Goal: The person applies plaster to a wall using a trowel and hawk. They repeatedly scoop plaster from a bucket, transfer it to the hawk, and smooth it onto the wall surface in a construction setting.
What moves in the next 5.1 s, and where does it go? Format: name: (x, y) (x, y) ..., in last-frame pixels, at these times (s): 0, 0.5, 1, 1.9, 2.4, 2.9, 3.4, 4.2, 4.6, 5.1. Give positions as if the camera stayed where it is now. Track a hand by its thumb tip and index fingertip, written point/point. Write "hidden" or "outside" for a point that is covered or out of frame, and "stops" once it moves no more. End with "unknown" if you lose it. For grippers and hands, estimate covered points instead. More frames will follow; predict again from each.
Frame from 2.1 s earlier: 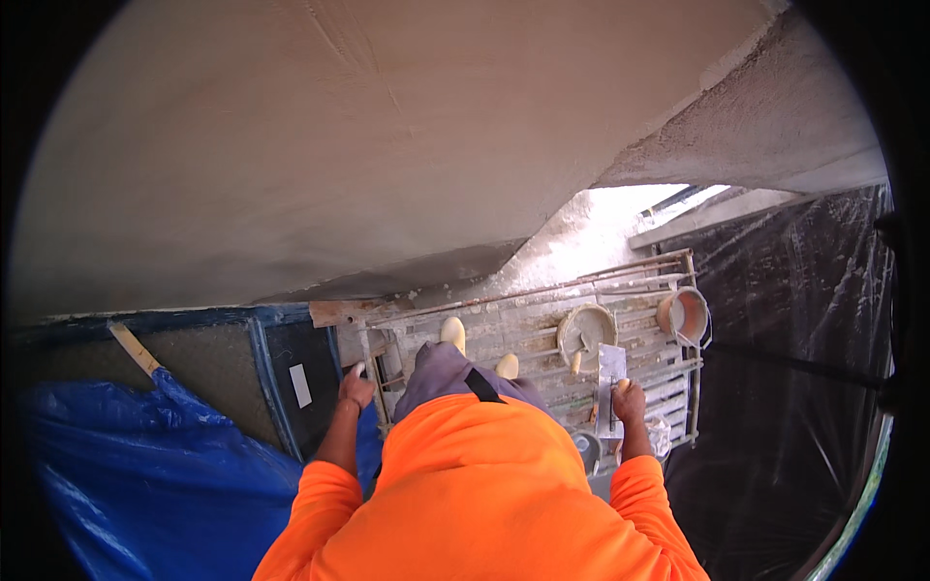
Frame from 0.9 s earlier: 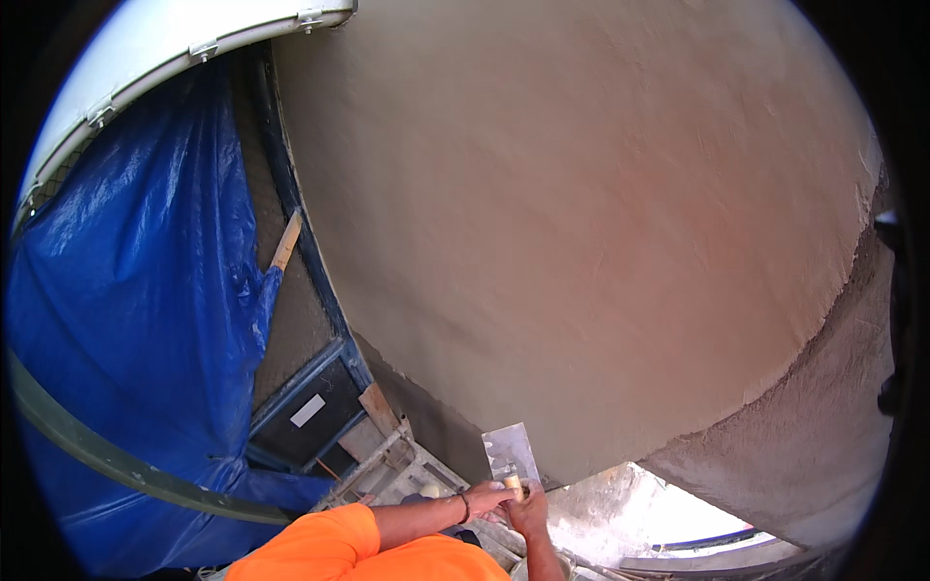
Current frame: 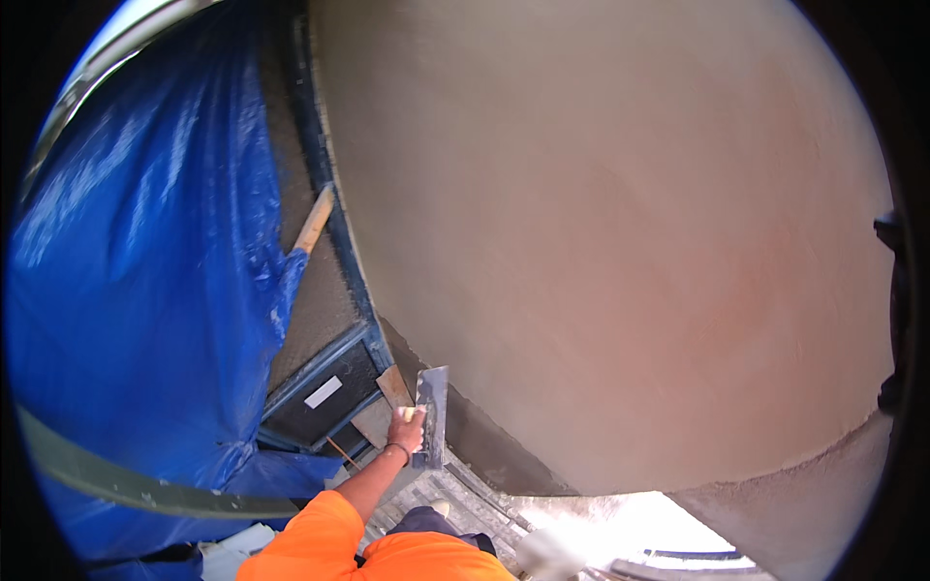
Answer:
rectangular steel finishing trowel: (430, 417) (472, 429) (498, 474) (478, 553) outside outside outside outside outside outside
left hand: (423, 410)/(413, 415) (454, 423)/(473, 428) (487, 465)/(502, 476) (480, 541)/(479, 551) (537, 577)/outside outside outside (545, 577)/outside (563, 576)/outside (561, 574)/outside
right hand: outside (535, 576)/outside outside outside outside outside outside outside outside outside

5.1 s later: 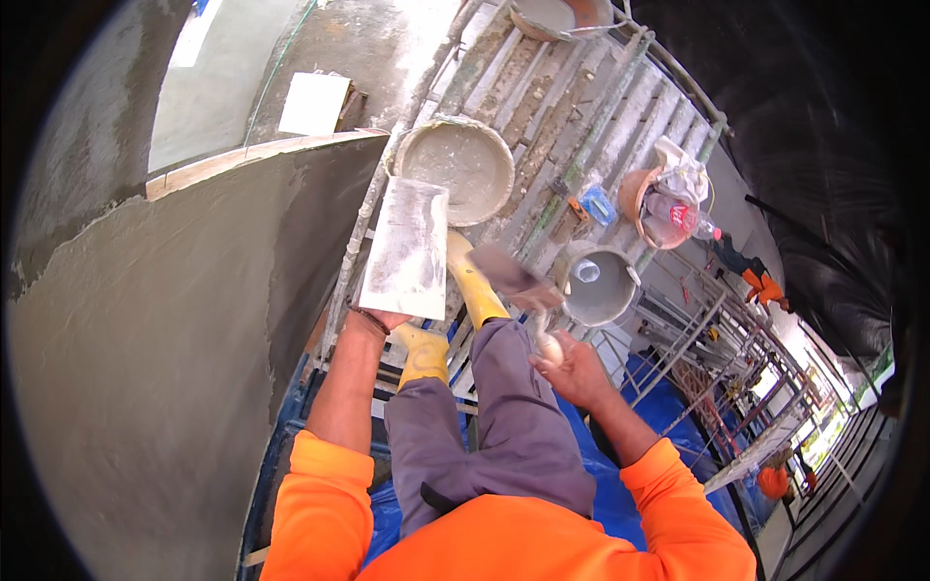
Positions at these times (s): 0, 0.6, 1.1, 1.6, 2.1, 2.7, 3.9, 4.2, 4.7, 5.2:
rectangular steel finishing trowel: (408, 250) (420, 256) (408, 250) (344, 411) (287, 548) outside (299, 552) (314, 451) (333, 418) (322, 398)
small scooping trowel with wooden handle: (526, 293) (459, 230) (497, 309) (455, 461) (609, 481) (527, 392) (575, 439) (445, 463) (474, 252) (464, 414)
left hand: (384, 253)/(410, 242) (396, 249)/(429, 255) (387, 247)/(414, 252) (273, 386)/(319, 372) (256, 536)/(325, 558) outside (263, 549)/(297, 542) (291, 456)/(332, 452) (305, 424)/(338, 414) (310, 412)/(266, 383)
right hand: (535, 362)/(547, 346) (497, 278)/(503, 258) (534, 394)/(545, 358) (553, 522)/(511, 507) (462, 562)/(484, 537) (504, 465)/(542, 466) (506, 516)/(547, 492) (483, 512)/(497, 491) (481, 342)/(503, 306) (526, 448)/(546, 430)

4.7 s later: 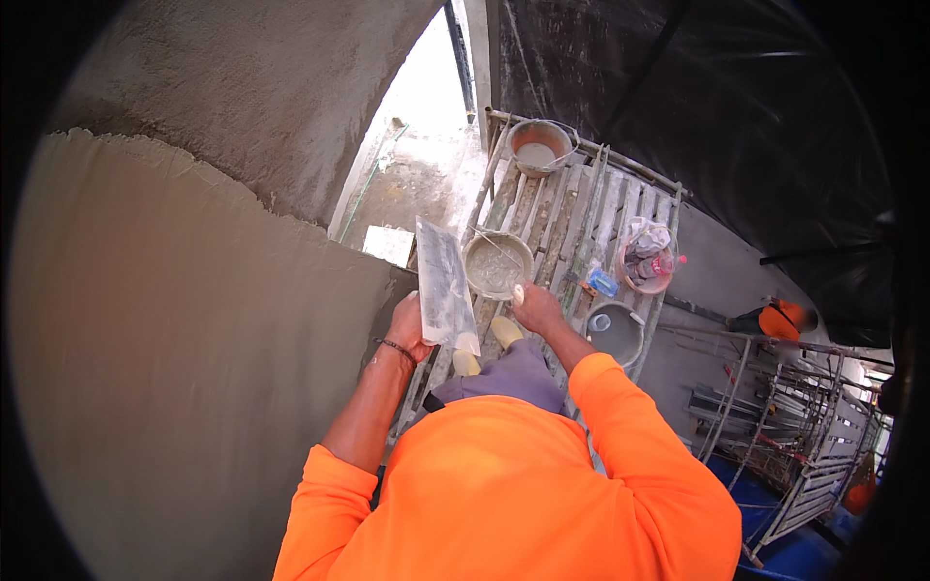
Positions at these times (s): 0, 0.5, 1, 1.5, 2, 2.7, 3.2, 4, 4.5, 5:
rectangular steel finishing trowel: (445, 288) (443, 272) (423, 307) (443, 317) (459, 322) (437, 401) (462, 405) (454, 349) (445, 320) (445, 330)
small scooping trowel with wooden handle: (506, 261) (507, 323) (529, 269) (471, 253) (470, 252) (514, 247) (505, 261) (507, 269) (518, 262) (513, 245)
left hand: (432, 288)/(447, 288) (439, 271)/(416, 273) (426, 324)/(417, 305) (444, 335)/(442, 316) (448, 340)/(451, 322) (431, 409)/(427, 406) (456, 408)/(462, 401) (448, 357)/(451, 353) (435, 323)/(437, 322) (433, 331)/(436, 327)
right hand: (515, 302)/(524, 286) (546, 337)/(553, 322) (572, 274)/(575, 262) (534, 248)/(526, 240) (527, 254)/(521, 240) (514, 254)/(516, 252) (519, 263)/(521, 263) (523, 266)/(526, 265) (532, 266)/(535, 265) (529, 253)/(530, 249)

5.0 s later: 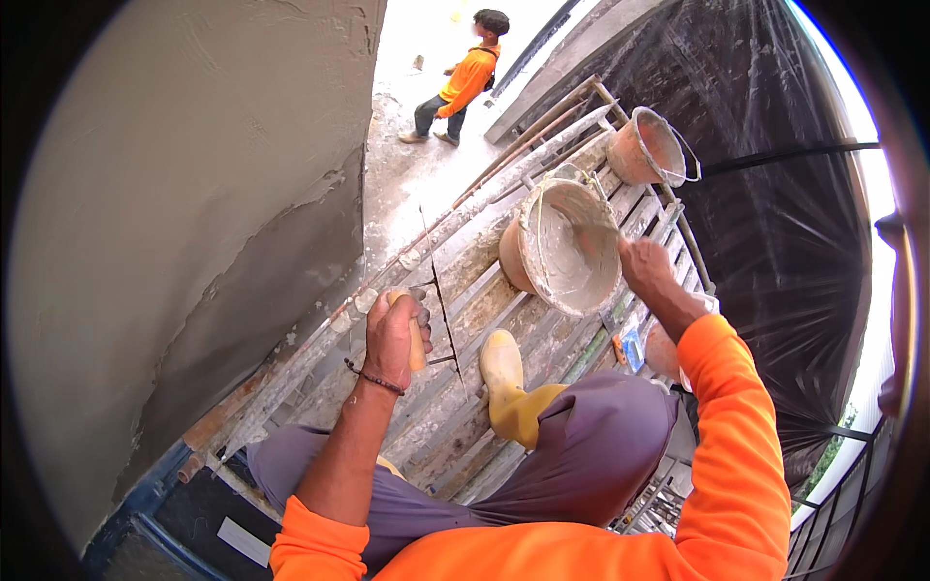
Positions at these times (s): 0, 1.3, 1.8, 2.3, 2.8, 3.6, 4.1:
rectangular steel finishing trowel: (440, 314) (426, 296) (509, 260) (574, 268) (503, 262) (565, 287) (572, 303)
small scooping trowel with wooden handle: (603, 232) (557, 272) (605, 251) (642, 256) (600, 248) (597, 277) (600, 302)
left hand: (413, 302)/(418, 295) (410, 290)/(421, 284) (504, 255)/(517, 251) (570, 259)/(591, 263) (483, 249)/(516, 252) (553, 264)/(579, 276) (562, 300)/(585, 314)
right hand: (628, 258)/(626, 255) (566, 277)/(573, 279) (628, 304)/(624, 308) (654, 336)/(665, 320) (608, 285)/(614, 281) (603, 317)/(618, 301) (603, 318)/(611, 303)

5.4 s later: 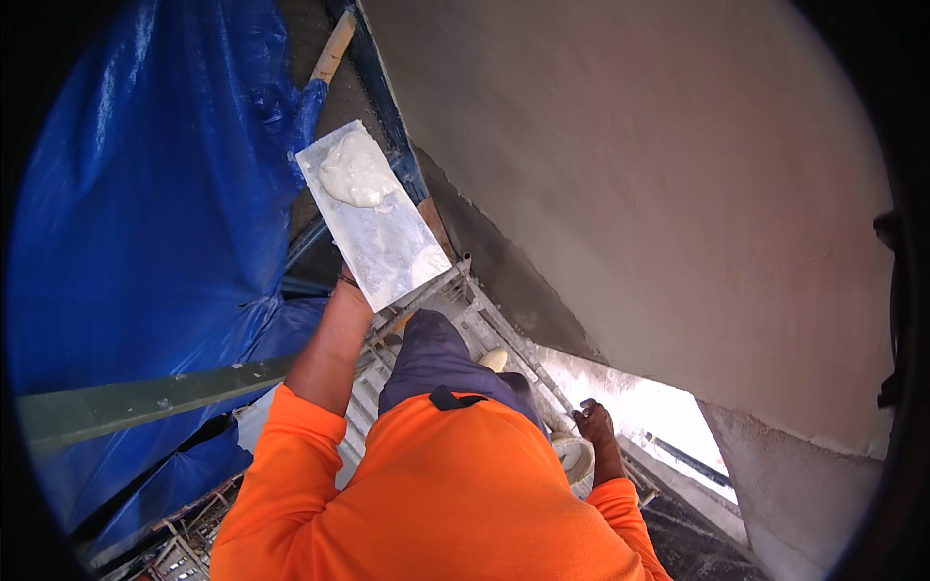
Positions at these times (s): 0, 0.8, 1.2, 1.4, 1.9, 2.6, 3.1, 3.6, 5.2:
rectangular steel finishing trowel: (372, 216) (428, 151) (421, 108) (420, 83) (433, 23) hidden (436, 208) (449, 186) hidden
left hand: (359, 210)/(394, 201) (408, 148)/(443, 131) (406, 107)/(433, 97) (408, 81)/(432, 68) (412, 18)/(434, 16) outside (415, 214)/(437, 215) (369, 165)/(364, 148) (237, 49)/(219, 21)
right hand: (573, 415)/(583, 406) (510, 336)/(520, 308) (525, 377)/(531, 361) (514, 390)/(521, 373) (495, 400)/(508, 386) (501, 371)/(517, 351) (448, 289)/(442, 252) (435, 246)/(445, 217) unknown

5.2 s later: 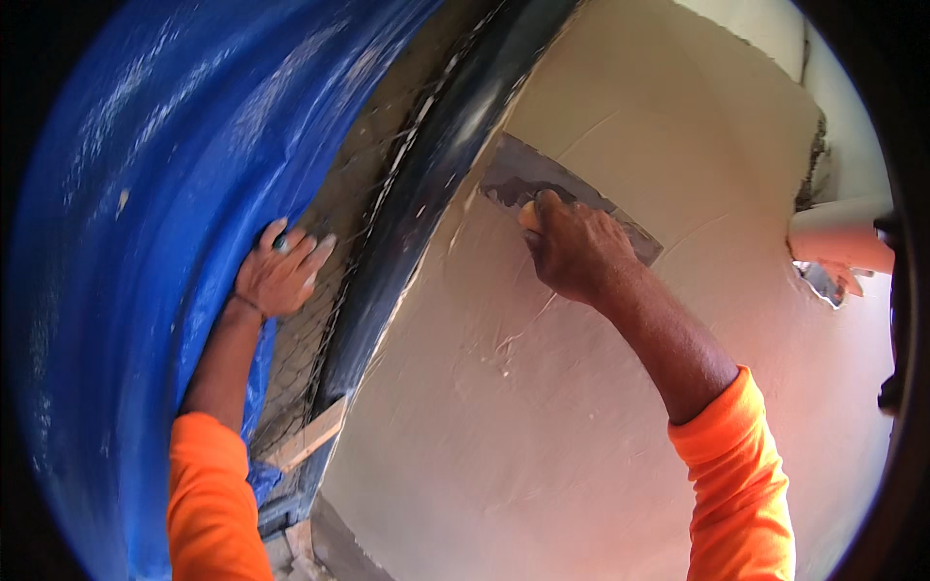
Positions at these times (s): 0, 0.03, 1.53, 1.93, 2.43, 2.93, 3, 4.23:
rectangular steel finishing trowel: (570, 198) (577, 188) (765, 69) (692, 45) (678, 29) (676, 35) (675, 35) (568, 147)
right hand: (543, 236)/(555, 217) (550, 224)/(563, 207) (726, 34)/(729, 53) (680, 25)/(697, 25) (682, 13)/(688, 11) (682, 16)/(686, 10) (683, 17)/(686, 11) (586, 142)/(590, 120)

